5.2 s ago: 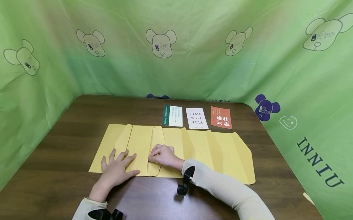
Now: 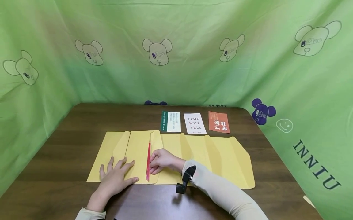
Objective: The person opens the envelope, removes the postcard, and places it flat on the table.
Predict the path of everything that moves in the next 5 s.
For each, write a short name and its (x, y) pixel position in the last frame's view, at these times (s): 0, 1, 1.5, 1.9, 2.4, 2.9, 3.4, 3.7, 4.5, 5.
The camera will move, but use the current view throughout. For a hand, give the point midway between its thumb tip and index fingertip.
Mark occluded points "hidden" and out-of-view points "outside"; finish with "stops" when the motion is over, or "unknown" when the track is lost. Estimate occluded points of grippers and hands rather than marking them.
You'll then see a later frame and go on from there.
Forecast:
red postcard with white Chinese text: (148, 161) (149, 161) (150, 161) (151, 161) (151, 161) (153, 161) (153, 160) (154, 160) (157, 161) (160, 160)
right hand: (158, 165) (161, 165) (162, 164) (163, 164) (166, 163) (168, 162) (170, 162) (171, 162) (175, 161) (179, 160)

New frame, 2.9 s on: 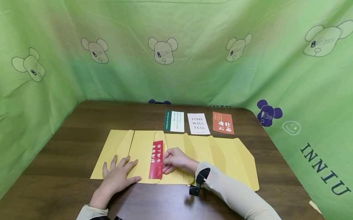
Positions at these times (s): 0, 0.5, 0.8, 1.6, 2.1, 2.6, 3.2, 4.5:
red postcard with white Chinese text: (156, 160) (156, 160) (157, 160) (160, 160) (163, 159) (166, 158) (168, 155) (156, 127)
right hand: (171, 162) (173, 162) (174, 162) (178, 161) (182, 160) (185, 157) (189, 154) (176, 128)

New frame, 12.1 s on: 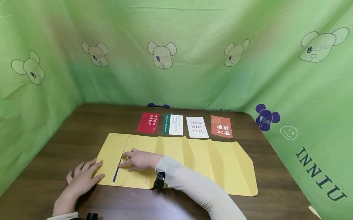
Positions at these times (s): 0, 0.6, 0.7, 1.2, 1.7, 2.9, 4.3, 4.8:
right hand: (132, 169) (132, 169) (131, 170) (131, 172) (132, 172) (134, 171) (132, 157) (135, 155)

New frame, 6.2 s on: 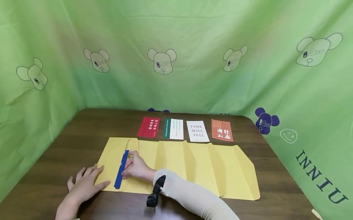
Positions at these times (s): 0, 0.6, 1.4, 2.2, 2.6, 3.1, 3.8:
blue postcard with white Chinese text: (121, 169) (121, 169) (121, 169) (124, 169) (129, 169) (136, 167) (138, 163)
right hand: (134, 163) (133, 163) (133, 162) (144, 159) (149, 158) (155, 157) (156, 152)

